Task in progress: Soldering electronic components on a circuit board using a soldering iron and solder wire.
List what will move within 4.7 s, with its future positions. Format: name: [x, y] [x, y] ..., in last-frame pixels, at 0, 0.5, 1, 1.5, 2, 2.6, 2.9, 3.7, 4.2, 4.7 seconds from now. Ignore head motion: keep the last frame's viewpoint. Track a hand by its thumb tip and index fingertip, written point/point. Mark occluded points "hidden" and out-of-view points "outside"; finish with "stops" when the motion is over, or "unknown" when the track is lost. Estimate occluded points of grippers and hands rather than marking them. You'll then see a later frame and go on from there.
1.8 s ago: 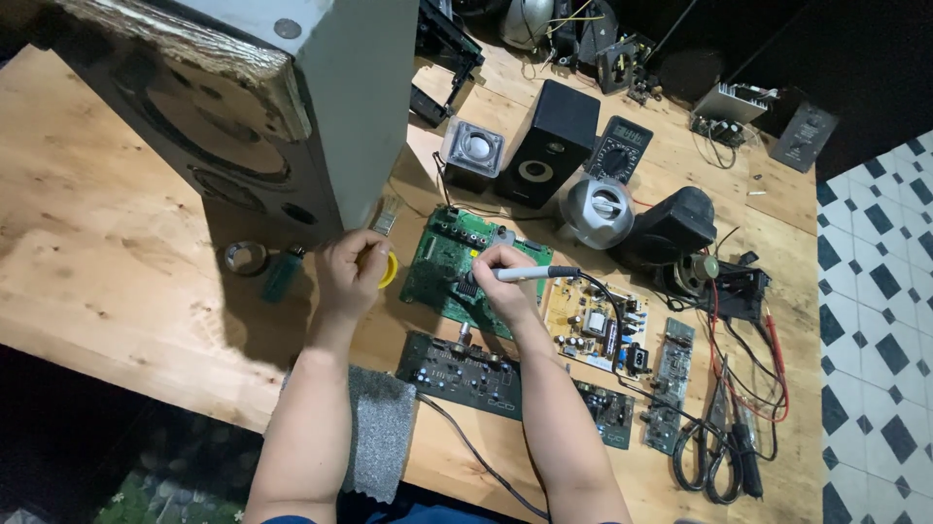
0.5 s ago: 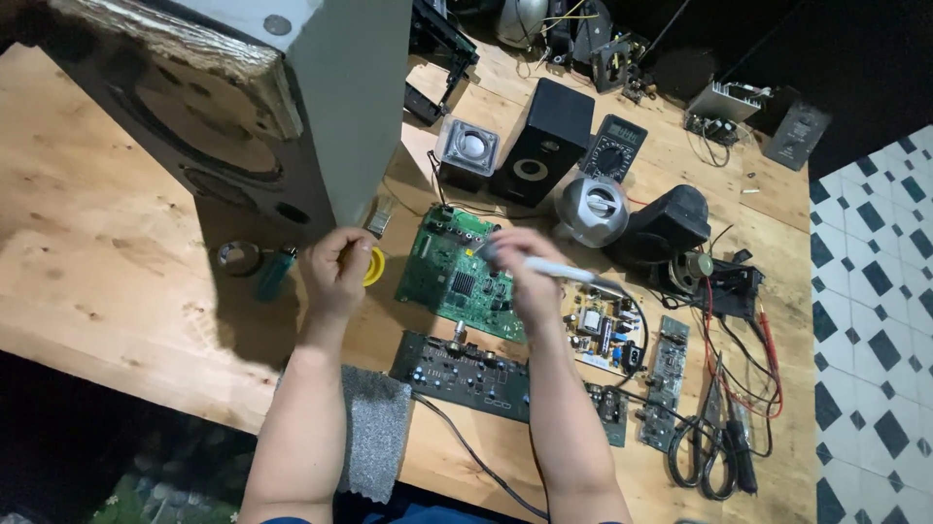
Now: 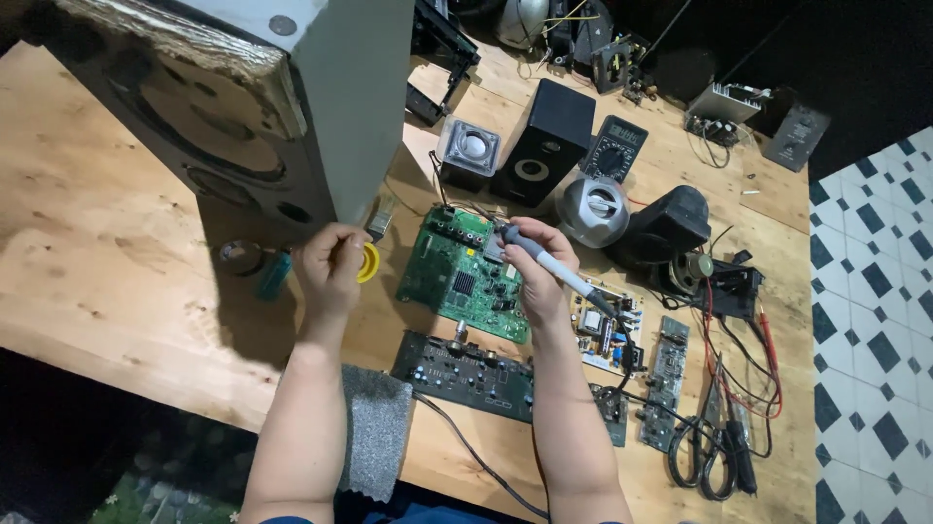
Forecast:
white and grey soldering iron: [542, 258] [565, 263] [538, 323] [510, 331] [505, 332] [614, 344] [601, 339] [509, 328] [504, 328] [498, 334]
left hand: [356, 233]/[366, 243] [360, 235]/[369, 244] [362, 238]/[370, 249] [380, 242]/[382, 248] [380, 243]/[383, 249] [373, 238]/[378, 243] [379, 240]/[382, 249] [385, 242]/[389, 248] [382, 241]/[385, 250] [373, 238]/[377, 245]
right hand: [506, 242]/[522, 231] [525, 257]/[539, 243] [500, 306]/[515, 306] [474, 312]/[487, 308] [469, 312]/[479, 309] [594, 311]/[585, 311] [564, 313]/[576, 312] [469, 306]/[480, 303] [463, 308]/[475, 303] [460, 311]/[470, 306]

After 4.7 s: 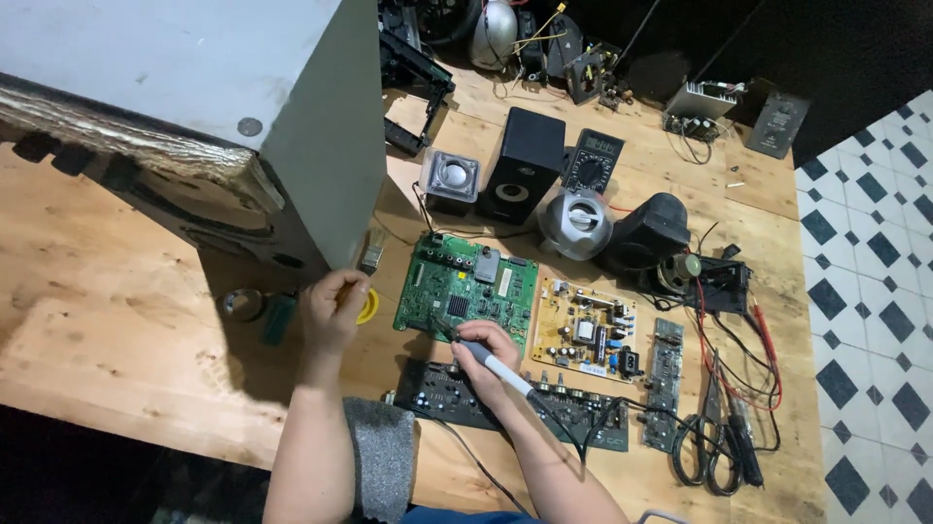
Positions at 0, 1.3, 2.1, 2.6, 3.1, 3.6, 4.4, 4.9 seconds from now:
white and grey soldering iron: [490, 361] [483, 364] [511, 366] [525, 364] [538, 364] [548, 358] [529, 360] [536, 361]
yellow solder wire spool: [363, 304] [362, 308] [474, 341] [483, 350] [455, 331] [382, 292] [473, 345] [459, 331]
left hand: [363, 283]/[367, 288] [361, 287]/[366, 288] [480, 341]/[483, 332] [483, 344]/[491, 338] [455, 330]/[462, 315] [373, 281]/[377, 268] [475, 338]/[486, 328] [461, 325]/[470, 314]
right hand: [452, 342]/[461, 336] [453, 350]/[454, 338] [488, 343]/[483, 330] [502, 335]/[499, 340] [519, 334]/[515, 344] [533, 326]/[529, 334] [500, 336]/[503, 335] [508, 331]/[506, 340]

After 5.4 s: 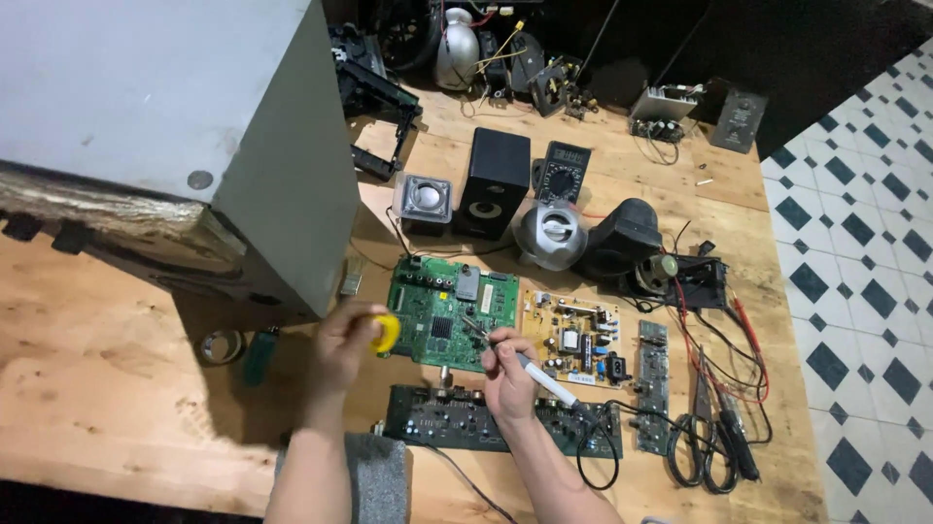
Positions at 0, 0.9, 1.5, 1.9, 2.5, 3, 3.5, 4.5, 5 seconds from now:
white and grey soldering iron: [529, 368] [514, 375] [521, 374] [520, 372] [516, 374] [508, 373] [515, 370] [483, 358] [482, 359]
yellow solder wire spool: [383, 332] [371, 331] [370, 340] [376, 333] [374, 333] [373, 335] [354, 331] [344, 330] [345, 334]
left hand: [373, 321]/[382, 310] [375, 326]/[372, 316] [375, 333]/[376, 325] [381, 329]/[384, 315] [381, 325]/[385, 317] [380, 327]/[385, 319] [364, 323]/[365, 314] [350, 318]/[353, 310] [354, 324]/[357, 317]
right hand: [502, 341]/[501, 351] [472, 355]/[479, 351] [487, 347]/[486, 353] [487, 346]/[485, 352] [478, 344]/[492, 351] [470, 346]/[487, 341] [481, 343]/[484, 342] [447, 341]/[459, 336] [445, 344]/[456, 337]

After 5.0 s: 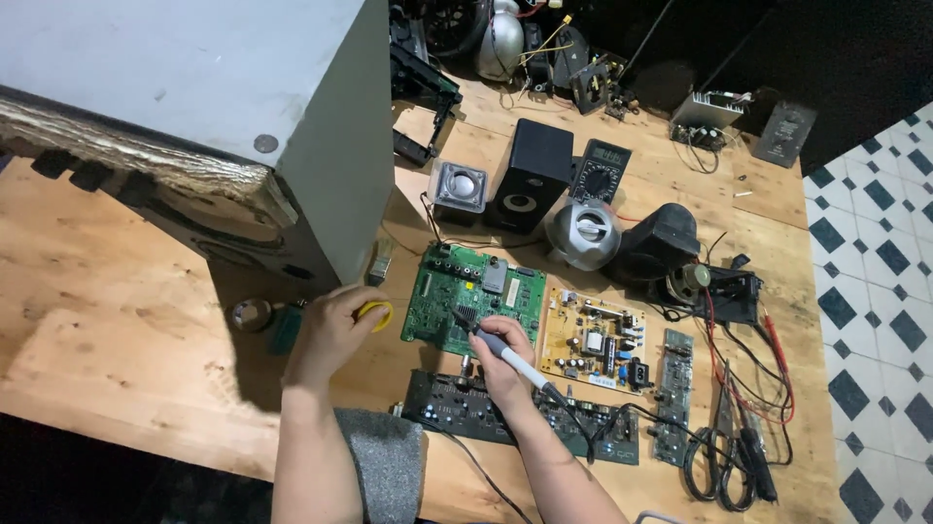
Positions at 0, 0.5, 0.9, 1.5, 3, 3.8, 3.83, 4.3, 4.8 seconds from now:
yellow solder wire spool: [375, 316] [378, 321] [379, 322] [372, 335] [371, 337] [369, 336] [367, 337] stops
left hand: [384, 307]/[387, 300] [386, 315]/[387, 306] [389, 318]/[389, 308] [381, 328]/[381, 324] [381, 328]/[380, 325] [378, 329]/[376, 325] [375, 329]/[374, 325] stops
right hand: [471, 335]/[482, 329] [471, 336]/[482, 330] [471, 336]/[483, 328] [473, 342]/[483, 342] [471, 345]/[481, 343] [470, 346]/[481, 344] [469, 347]/[479, 345] [462, 349]/[468, 344] [460, 348]/[467, 344]

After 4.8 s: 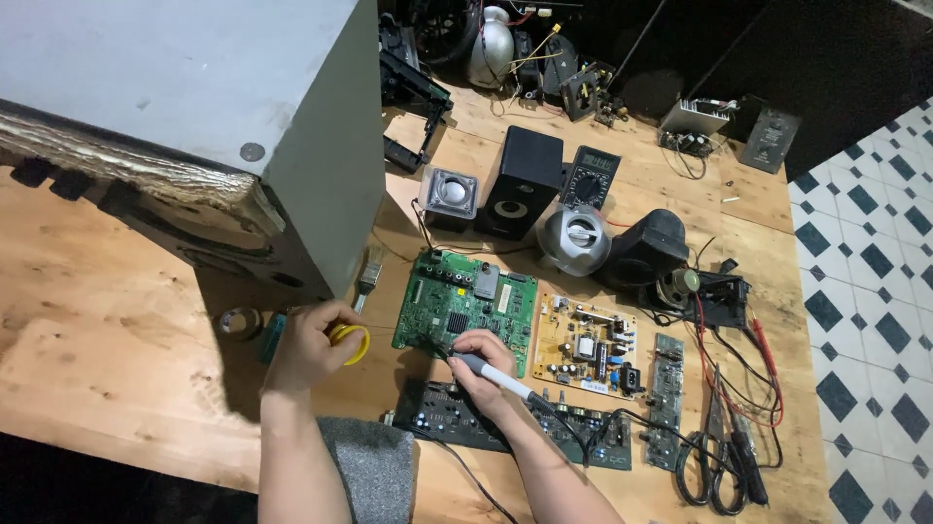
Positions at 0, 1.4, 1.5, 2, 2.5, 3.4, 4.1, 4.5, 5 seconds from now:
white and grey soldering iron: [487, 371] [485, 368] [484, 367] [484, 370] [476, 372] [470, 372] [463, 372] [463, 371] [473, 369]
left hand: [358, 337]/[361, 332] [361, 334]/[364, 330] [362, 334]/[363, 330] [354, 332]/[355, 328] [352, 329]/[349, 325] [342, 330]/[343, 323] [350, 326]/[348, 321] [351, 327]/[351, 323] [363, 329]/[363, 325]
right hand: [450, 355]/[457, 350] [448, 354]/[456, 346] [448, 354]/[456, 346] [447, 355]/[454, 345] [443, 362]/[446, 345] [439, 365]/[443, 345] [435, 367]/[435, 342] [435, 369]/[435, 345] [446, 359]/[448, 341]

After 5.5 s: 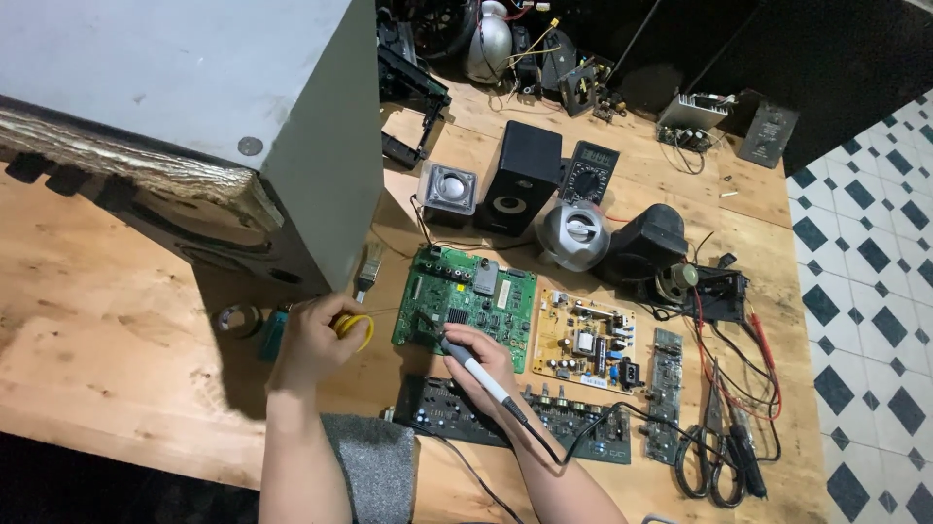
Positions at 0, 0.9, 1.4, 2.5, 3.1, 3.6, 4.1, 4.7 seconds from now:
white and grey soldering iron: [471, 364] [509, 373] [480, 373] [475, 373] [493, 369] [490, 367] [495, 367] [509, 376]
yellow solder wire spool: [354, 332] [352, 345] [328, 343] [331, 344] [359, 340] [352, 341] [358, 341] [360, 345]
left hand: [363, 323]/[363, 321] [362, 337]/[361, 330] [337, 337]/[339, 327] [341, 336]/[339, 330] [370, 334]/[367, 328] [361, 331]/[362, 325] [369, 332]/[368, 328] [371, 340]/[370, 336]
right hand: [445, 356]/[447, 338] [471, 350]/[478, 353] [438, 368]/[446, 356] [436, 367]/[443, 354] [457, 353]/[465, 352] [451, 353]/[459, 349] [459, 348]/[467, 347] [475, 351]/[482, 355]

